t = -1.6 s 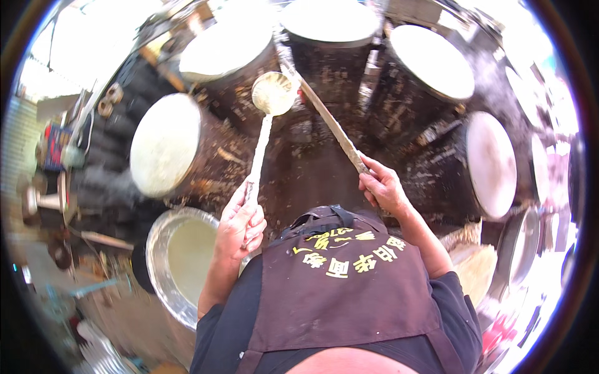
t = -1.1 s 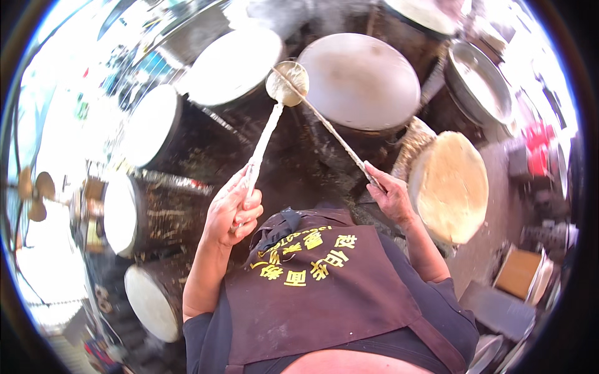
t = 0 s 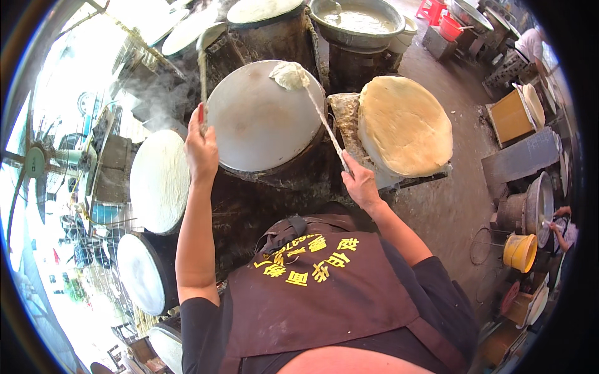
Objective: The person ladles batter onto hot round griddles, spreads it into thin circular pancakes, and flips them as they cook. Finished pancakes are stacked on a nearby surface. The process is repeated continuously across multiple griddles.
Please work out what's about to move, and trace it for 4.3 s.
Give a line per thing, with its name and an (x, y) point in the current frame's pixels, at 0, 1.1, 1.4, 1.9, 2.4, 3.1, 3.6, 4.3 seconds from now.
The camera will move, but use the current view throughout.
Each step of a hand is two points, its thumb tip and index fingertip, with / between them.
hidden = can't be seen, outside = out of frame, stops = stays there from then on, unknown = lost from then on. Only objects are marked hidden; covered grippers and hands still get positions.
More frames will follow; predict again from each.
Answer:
long-handled metal ladle: (203, 79) (106, 227) (105, 231) (105, 227) (118, 234) (126, 241) (132, 243) (132, 239)
flat wooden spreader stick: (325, 123) (274, 92) (289, 81) (261, 81) (245, 104) (247, 85) (250, 115) (241, 112)
left hand: (209, 127)/(199, 108) (148, 296)/(146, 267) (148, 303)/(145, 273) (154, 302)/(156, 278) (173, 311)/(166, 278) (189, 321)/(178, 287) (196, 323)/(186, 287) (203, 323)/(191, 285)
right hand: (345, 173)/(346, 151) (289, 128)/(285, 112) (304, 114)/(298, 101) (295, 112)/(285, 99) (285, 121)/(271, 110) (289, 93)/(274, 84) (298, 104)/(282, 106) (293, 91)/(280, 93)

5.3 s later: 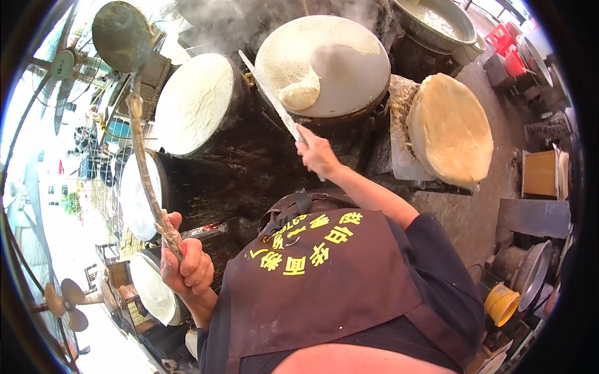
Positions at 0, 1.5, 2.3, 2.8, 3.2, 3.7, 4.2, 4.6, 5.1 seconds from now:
long-handled metal ladle: (140, 154) (201, 124) (229, 102) (243, 105) (266, 96) (264, 120) (269, 145) (282, 137) (329, 101)
flat wooden spreader stick: (276, 105) (372, 100) (369, 66) (386, 80) (379, 57) (346, 74) (334, 65) (342, 76) (341, 115)
left hand: (160, 252)/(170, 207) (196, 235)/(216, 195) (214, 223)/(243, 179) (228, 222)/(251, 183) (240, 206)/(266, 169) (242, 218)/(265, 181) (254, 236)/(272, 203) (268, 186)/(287, 168) (352, 128)/(346, 128)
right hand: (301, 147)/(300, 129) (400, 145)/(397, 125) (396, 95)/(390, 80) (389, 121)/(394, 101) (381, 98)/(382, 79) (360, 106)/(358, 85) (363, 93)/(352, 75) (383, 100)/(369, 85) (357, 168)/(358, 142)

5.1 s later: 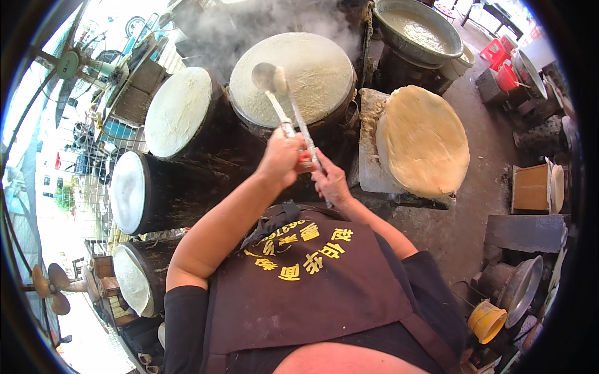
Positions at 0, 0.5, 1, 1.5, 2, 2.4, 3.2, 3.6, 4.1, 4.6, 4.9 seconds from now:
long-handled metal ladle: (279, 110) (195, 175) (161, 243) (146, 292) (177, 346) (191, 357) (171, 340) (162, 321) (163, 328) (182, 323) (199, 331)
flat wooden spreader stick: (300, 124) (288, 134) (199, 161) (166, 345) (204, 360) (219, 366) (203, 358) (193, 357) (195, 368) (217, 368) (236, 368)
thin round pancake: (132, 280) (132, 280) (132, 280) (132, 280) (137, 282) (136, 277) (126, 261) (229, 222) (457, 193) (449, 165) (447, 166)
left hand: (300, 133)/(295, 134) (183, 220)/(190, 199) (170, 276)/(168, 258) (161, 315)/(164, 301) (196, 361)/(198, 354) (216, 372)/(210, 363) (197, 364)/(192, 353) (183, 357)/(186, 347) (180, 367)/(196, 369) (195, 366)/outside (223, 365)/(226, 351)
right hand: (315, 173)/(317, 149) (324, 173)/(317, 149) (241, 199)/(227, 181) (173, 307)/(159, 314) (155, 306)/(143, 303) (139, 302)/(140, 302) (123, 257)/(118, 258) (221, 216)/(216, 214) (527, 232)/(532, 215) (490, 202)/(494, 199) (456, 133)/(460, 121)

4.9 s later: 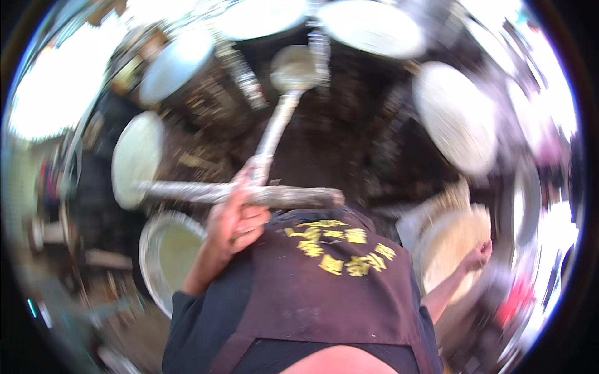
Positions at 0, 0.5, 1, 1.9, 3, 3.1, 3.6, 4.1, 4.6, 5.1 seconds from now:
long-handled metal ladle: (276, 126) (179, 202) (161, 262) (160, 250) (184, 267) (184, 268) (175, 271) (174, 250) (192, 243) (218, 251)
flat wooden spreader stick: (239, 194) (191, 264) (182, 140) (174, 176) (221, 288) (222, 288) (209, 292) (193, 283) (202, 287) (212, 291)
thin round pancake: (137, 159) (137, 159) (137, 159) (137, 159) (141, 156) (130, 159) (156, 150) (310, 157) (465, 195) (443, 224)
left hand: (236, 177)/(255, 171) (192, 249)/(193, 234) (182, 290)/(177, 279) (183, 274)/(180, 263) (213, 287)/(209, 280) (213, 289)/(210, 281) (202, 293)/(198, 283) (183, 278)/(196, 277) (185, 253)/(198, 260) (210, 233)/(223, 244)
right hand: (481, 239)/(488, 237) (228, 196)/(206, 186) (219, 159)/(208, 144) (197, 170)/(188, 170) (156, 135)/(156, 135) (139, 133)/(140, 131) (182, 142)/(181, 143) (323, 148)/(326, 149) (496, 233)/(498, 231) (455, 259)/(456, 258)

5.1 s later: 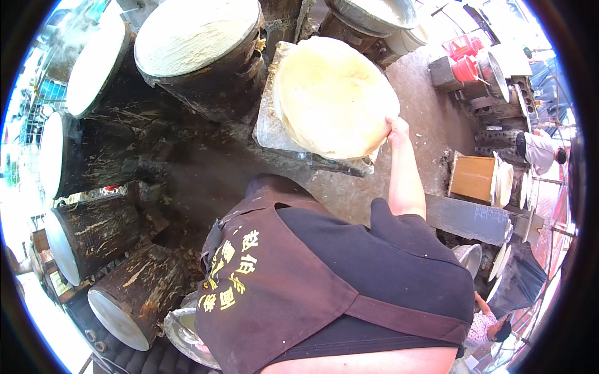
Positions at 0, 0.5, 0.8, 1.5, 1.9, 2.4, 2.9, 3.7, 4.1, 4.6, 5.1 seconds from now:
long-handled metal ladle: (187, 338) (201, 340) (204, 335) (226, 328) (232, 311) (227, 311) outside (165, 347) (84, 278) (39, 168) (47, 146)
flat wooden spreader stick: (224, 355) (229, 353) (235, 341) (175, 323) (171, 302) (196, 293) (169, 336) (138, 319) (83, 211) (59, 133) (65, 126)
thin round pancake: (337, 97) (203, 42) stops
left hand: (173, 335)/(184, 332) (206, 346)/(216, 343) (215, 336)/(213, 330) (247, 321)/(239, 326) (256, 316)/(246, 319) (244, 314)/(240, 308) outside/(234, 373) (188, 352)/(183, 347) (105, 306)/(99, 292) (44, 183)/(49, 180) (52, 174)/(51, 172)
right hand: (384, 115)/(385, 112) (298, 66)/(297, 57) (178, 302)/(169, 305) (185, 300)/(181, 300) (184, 282)/(175, 283) (199, 271)/(190, 277) (175, 296)/(165, 308) (146, 288)/(136, 297) (114, 204)/(102, 198) (76, 133)/(64, 128) (84, 131)/(77, 124)

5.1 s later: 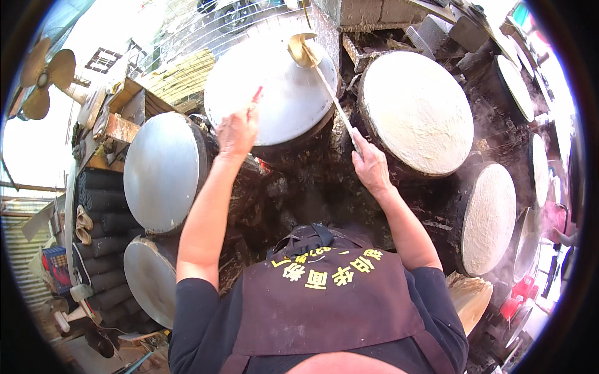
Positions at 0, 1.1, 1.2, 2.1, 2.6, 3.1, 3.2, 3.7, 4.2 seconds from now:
long-handled metal ladle: (279, 65) (119, 174) (117, 175) (101, 210) (109, 219) (115, 221) (114, 224) (110, 228) (107, 229)
flat wooden spreader stick: (332, 95) (299, 82) (308, 80) (317, 70) (299, 62) (273, 83) (267, 88) (283, 69) (256, 72)
left hand: (250, 110)/(247, 99) (140, 254)/(147, 226) (140, 258)/(146, 229) (145, 293)/(145, 261) (167, 306)/(163, 273) (175, 309)/(169, 275) (177, 310)/(170, 277) (175, 313)/(167, 278) (176, 316)/(167, 279)
right hand: (354, 152)/(354, 130) (313, 115)/(310, 97) (318, 112)/(316, 94) (318, 92)/(311, 76) (314, 82)/(303, 71) (300, 92)/(289, 81) (302, 97)/(285, 85) (314, 73)/(300, 68) (311, 67)/(297, 65)

